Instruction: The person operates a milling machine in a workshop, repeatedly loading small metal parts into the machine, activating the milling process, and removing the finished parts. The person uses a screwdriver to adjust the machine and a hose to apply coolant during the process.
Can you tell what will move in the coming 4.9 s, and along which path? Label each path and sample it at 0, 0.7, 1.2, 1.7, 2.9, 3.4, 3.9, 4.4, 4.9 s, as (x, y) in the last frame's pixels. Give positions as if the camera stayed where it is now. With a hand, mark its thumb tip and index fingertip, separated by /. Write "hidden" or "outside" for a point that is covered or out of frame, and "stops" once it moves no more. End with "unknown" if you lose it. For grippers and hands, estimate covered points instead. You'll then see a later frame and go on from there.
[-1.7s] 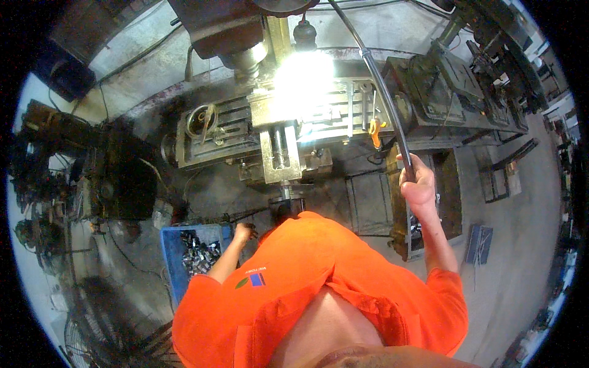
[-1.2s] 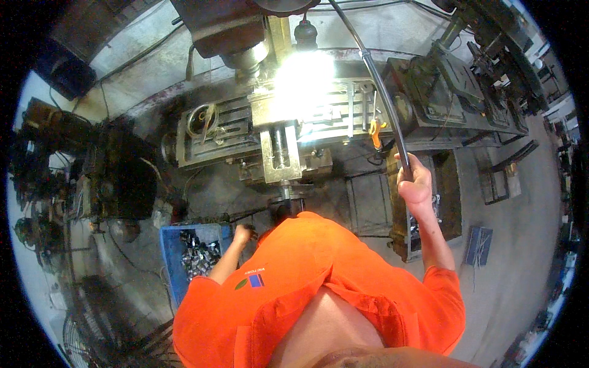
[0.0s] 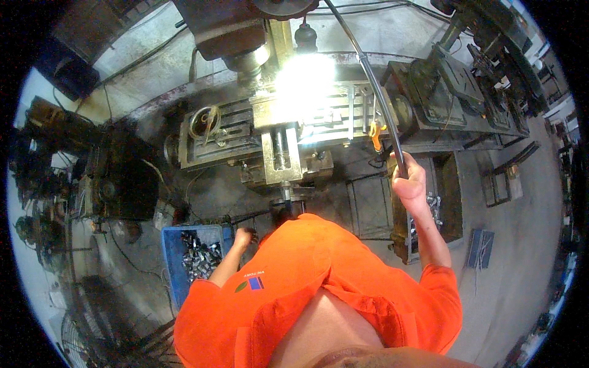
long black feed lever: (371, 75) (366, 74) (362, 74) (375, 76) hidden hidden hidden outside outside
left hand: (252, 231)/(256, 232) (251, 231)/(255, 230) (248, 211)/(251, 207) (241, 122)/(245, 116) (259, 93)/(258, 100) (257, 92)/(255, 99) (256, 95)/(257, 100) (253, 88)/(258, 93) (252, 87)/(251, 93)
right hand: (398, 174)/(393, 159) (387, 170)/(385, 154) (375, 157)/(376, 145) (396, 169)/(396, 152) (449, 213)/(451, 193) (435, 219)/(436, 202) (415, 218)/(414, 205) (395, 224)/(399, 212) (393, 232)/(397, 223)

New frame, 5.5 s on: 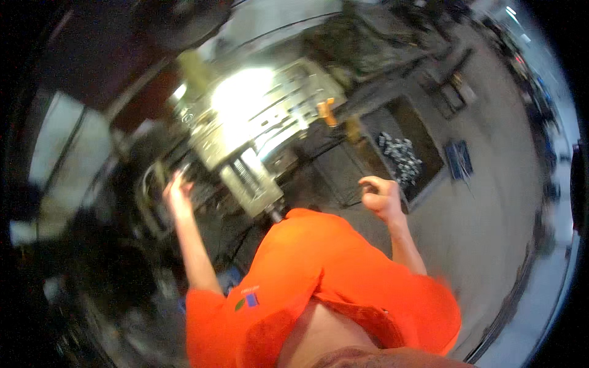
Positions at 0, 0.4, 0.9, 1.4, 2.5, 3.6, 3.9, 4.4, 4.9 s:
small metal fitting: (185, 171) (277, 183) (304, 186) (316, 193) hidden hidden hidden hidden hidden
small metal fitting: hidden hidden hidden hidden hidden hidden hidden (219, 232) (254, 204)
left hand: (179, 173)/(181, 173) (264, 187)/(273, 186) (298, 190)/(302, 190) (312, 189)/(314, 195) (204, 246)/(205, 242) (229, 284)/(225, 287) (228, 285)/(225, 287) (211, 240)/(215, 240) (243, 205)/(249, 209)
right hand: (366, 194)/(361, 183) (313, 215)/(296, 201) (328, 215)/(312, 201) (336, 214)/(321, 202) (410, 169)/(413, 168) (352, 163)/(344, 159) (358, 176)/(351, 169) (309, 206)/(291, 200) (280, 215)/(263, 212)

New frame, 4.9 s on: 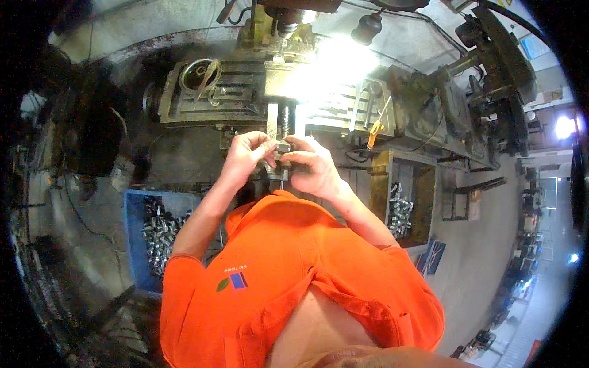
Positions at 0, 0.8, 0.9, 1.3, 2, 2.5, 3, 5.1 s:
small metal fitting: (283, 146) (287, 132) (283, 132) (247, 71) (267, 63) (272, 64) (279, 65) (278, 59)
wooden-handled coolant brush: (206, 79) (206, 79) (206, 79) (206, 79) (206, 79) (206, 79) (206, 79) (245, 60)
left hand: (273, 140)/(273, 148) (276, 134)/(279, 131) (275, 132)/(277, 129) (242, 70)/(244, 70) (264, 61)/(266, 62) (264, 63)/(265, 63) (270, 62)/(269, 65) (231, 72)/(232, 68)
right hand: (296, 172)/(286, 158) (298, 159)/(292, 150) (296, 161)/(295, 155) (326, 176)/(324, 165) (340, 200)/(337, 189) (340, 206)/(338, 195) (339, 205)/(337, 193) (349, 211)/(347, 202)

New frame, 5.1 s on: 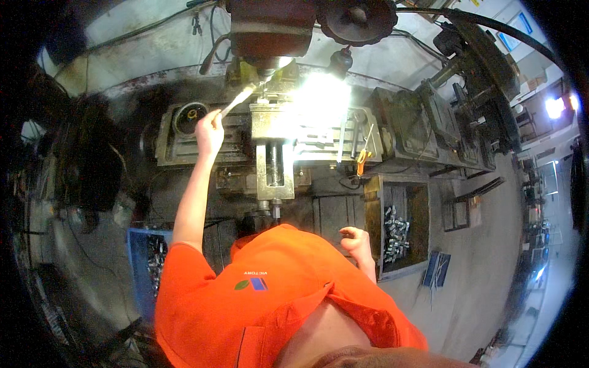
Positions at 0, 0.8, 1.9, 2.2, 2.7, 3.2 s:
wooden-handled coolant brush: (234, 103) (228, 114) (204, 116) stops
left hand: (222, 115)/(222, 111) (209, 122)/(209, 118) (203, 129)/(199, 122) (247, 116)/(249, 103) (249, 115)/(252, 104) (250, 114)/(255, 103)
right hand: (344, 240)/(341, 231) (346, 241)/(343, 232) (356, 233)/(354, 224) (400, 210)/(401, 194) (507, 179)/(520, 156) (526, 233)/(539, 200)

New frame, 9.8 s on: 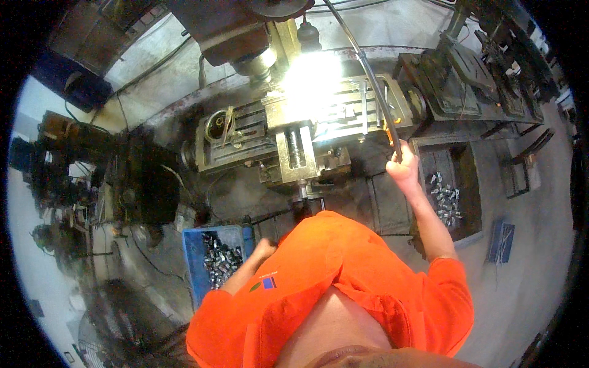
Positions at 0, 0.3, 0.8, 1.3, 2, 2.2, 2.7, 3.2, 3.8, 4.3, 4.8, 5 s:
long black feed lever: (366, 67) (365, 65) (380, 72) (415, 72) hidden hidden hidden hidden hidden hidden hidden hidden
small metal fitting: (273, 94) (273, 94) (273, 94) (274, 96) (275, 93) (274, 94) (274, 93) (274, 93) (272, 94) (264, 99) (265, 117) (327, 146)
left hand: (278, 248)/(275, 248) (262, 187)/(265, 184) (258, 101)/(261, 105) (268, 95)/(266, 102) (272, 91)/(272, 104) (273, 91)/(273, 102) (270, 93)/(267, 101) (270, 93)/(272, 95) (269, 92)/(268, 105) (261, 97)/(262, 108) (262, 112)/(267, 122) (315, 144)/(322, 148)
right hand: (392, 160)/(393, 144) (387, 153)/(389, 138) (404, 167)/(405, 150) (458, 192)/(460, 162) (457, 194)/(461, 170) (442, 190)/(444, 170) (432, 197)/(429, 180) (424, 196)/(422, 179) (408, 193)/(407, 178) (400, 200)/(400, 185) (370, 193)/(367, 180) (338, 190)/(332, 172)

